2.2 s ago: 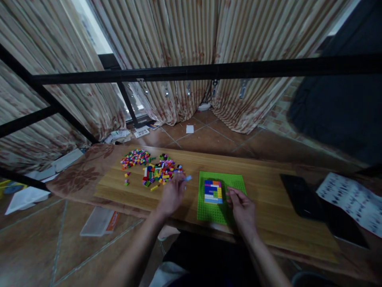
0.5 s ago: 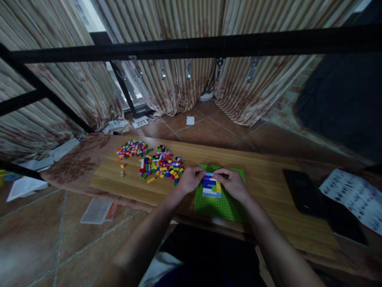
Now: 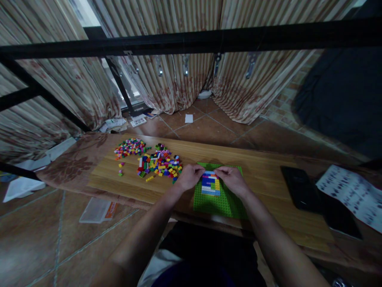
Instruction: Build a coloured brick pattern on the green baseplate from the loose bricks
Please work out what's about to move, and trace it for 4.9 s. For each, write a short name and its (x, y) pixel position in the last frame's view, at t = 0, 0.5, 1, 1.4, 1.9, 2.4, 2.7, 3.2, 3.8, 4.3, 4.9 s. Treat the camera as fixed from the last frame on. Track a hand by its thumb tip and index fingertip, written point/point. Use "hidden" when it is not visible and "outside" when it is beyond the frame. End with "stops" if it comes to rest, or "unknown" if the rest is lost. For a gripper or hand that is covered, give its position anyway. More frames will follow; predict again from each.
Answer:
long white brick: (141, 162) (141, 162) (141, 162) (141, 162) (141, 162) (141, 162) (141, 162) (141, 162) hidden hidden (156, 164)
left hand: (204, 171)/(206, 176) (203, 171)/(205, 177) (203, 170)/(205, 178) (203, 171)/(205, 178) (201, 172)/(205, 170) (204, 184)/(203, 173) (204, 182)/(202, 169) (206, 192)/(202, 176) (145, 167)/(146, 162) (144, 165)/(145, 168) (152, 168)/(154, 163)
right hand: (215, 171)/(212, 174) (215, 171)/(212, 175) (213, 171)/(212, 176) (212, 172)/(211, 174) (220, 168)/(217, 174) (214, 192)/(215, 185) (214, 186)/(216, 180) (217, 184)/(220, 180) (221, 185)/(223, 183) (221, 185)/(222, 183) (221, 183)/(223, 179)

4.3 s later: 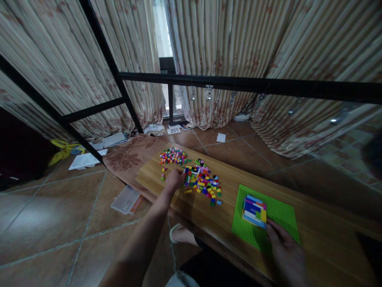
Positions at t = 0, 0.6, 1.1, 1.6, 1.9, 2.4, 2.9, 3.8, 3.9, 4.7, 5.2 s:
long white brick: hidden (199, 177) (212, 201) (202, 191) (198, 189) (198, 193) (198, 196) (198, 200) (192, 193) (194, 193) (195, 193)
short red brick: hidden hidden (212, 196) (208, 196) (206, 197) (202, 197) (204, 199) (253, 222) (264, 228) (275, 222) (275, 225)
long red brick: hidden (195, 179) (211, 197) (207, 198) (205, 199) (201, 200) (201, 199) (200, 198) (196, 191) hidden hidden
long dark green brick: hidden hidden hidden hidden (204, 194) hidden hidden (210, 201) stops
left hand: (184, 175)/(183, 177) (195, 181)/(198, 176) (208, 203)/(214, 193) (203, 196)/(202, 189) (203, 194)/(201, 188) (204, 199)/(202, 196) (203, 204)/(203, 198) (201, 201)/(203, 197) (199, 198)/(201, 196) (195, 193)/(197, 191) (198, 195)/(200, 192)
right hand: (267, 225)/(266, 222) (274, 225)/(272, 219) (219, 196)/(215, 195) (220, 194)/(215, 194) (213, 194)/(211, 190) (211, 196)/(208, 195) (204, 202)/(204, 198) (252, 227)/(248, 219) (263, 232)/(259, 223) (277, 227)/(273, 223) (278, 227)/(277, 222)

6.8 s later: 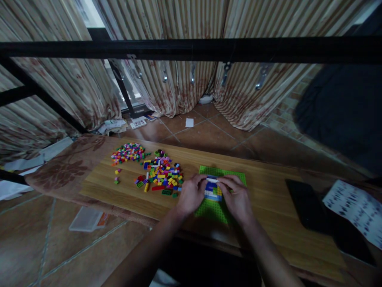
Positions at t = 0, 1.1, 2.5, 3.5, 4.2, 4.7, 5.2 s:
short red brick: hidden hidden (228, 195) (220, 181) stops
left hand: (206, 182)/(210, 179) (204, 177)/(208, 176) (196, 182)/(199, 180) (193, 193)/(197, 190) (189, 191)/(193, 188) (180, 194)/(184, 191) (153, 205)/(158, 199)
right hand: (219, 184)/(215, 181) (221, 180)/(220, 176) (236, 194)/(234, 188) (224, 181)/(222, 179) (220, 176)/(219, 177) (221, 178)/(219, 178) (178, 194)/(175, 191)

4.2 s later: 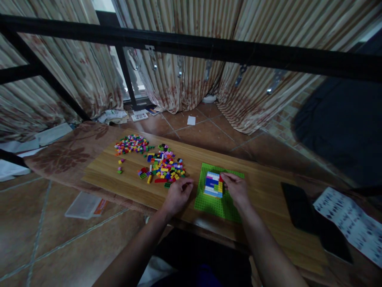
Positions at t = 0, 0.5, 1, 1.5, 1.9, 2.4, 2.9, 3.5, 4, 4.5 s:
long red brick: (161, 181) (161, 181) (161, 181) (158, 180) (178, 189) (210, 179) stops
left hand: (191, 185)/(195, 182) (183, 187)/(187, 185) (156, 196)/(160, 191) (152, 187)/(154, 183) (174, 187)/(177, 186) (204, 178)/(207, 176) (206, 175)/(208, 173) stops
right hand: (222, 173)/(220, 175) (222, 175)/(220, 176) (182, 187)/(178, 184) (162, 181)/(159, 182) (177, 190)/(175, 191) (216, 182)/(212, 180) (218, 179)/(214, 177) (224, 178)/(223, 174) (218, 175)/(217, 173) (219, 175)/(218, 172)

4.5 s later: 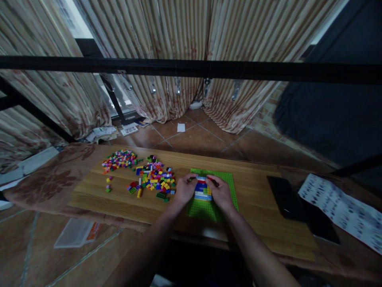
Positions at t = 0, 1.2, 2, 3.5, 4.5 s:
long yellow brick: (140, 193) (140, 193) (140, 193) (209, 186) (201, 182)
left hand: (196, 180)/(198, 176) (200, 177)/(202, 174) (140, 205)/(141, 197) (200, 194)/(200, 189) (196, 184)/(200, 182)
right hand: (207, 178)/(207, 176) (212, 176)/(207, 177) (182, 222)/(178, 217) (214, 187)/(210, 186) (205, 184)/(202, 184)

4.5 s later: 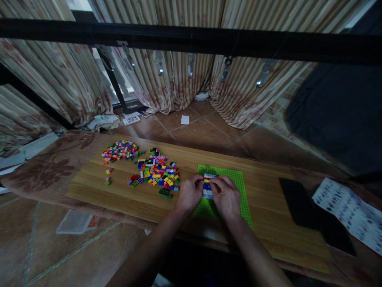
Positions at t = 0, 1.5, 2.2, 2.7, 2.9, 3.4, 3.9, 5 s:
long yellow brick: (207, 181) (208, 182) (204, 189) (204, 189) (204, 189) (204, 189) (204, 189) hidden
small yellow brick: hidden hidden hidden hidden (184, 213) (182, 219) (220, 207) (210, 185)
left hand: (202, 182)/(206, 181) (204, 180)/(206, 178) (154, 179)/(158, 173) (159, 182)/(162, 184) (179, 216)/(182, 220) (187, 226)/(183, 215) (155, 191)/(158, 190) (199, 186)/(202, 183)
right hand: (212, 183)/(208, 183) (213, 185)/(210, 184) (199, 207)/(197, 202) (195, 211)/(192, 204) (184, 217)/(181, 206) (187, 220)/(186, 215) (226, 208)/(223, 204) (215, 188)/(210, 183)

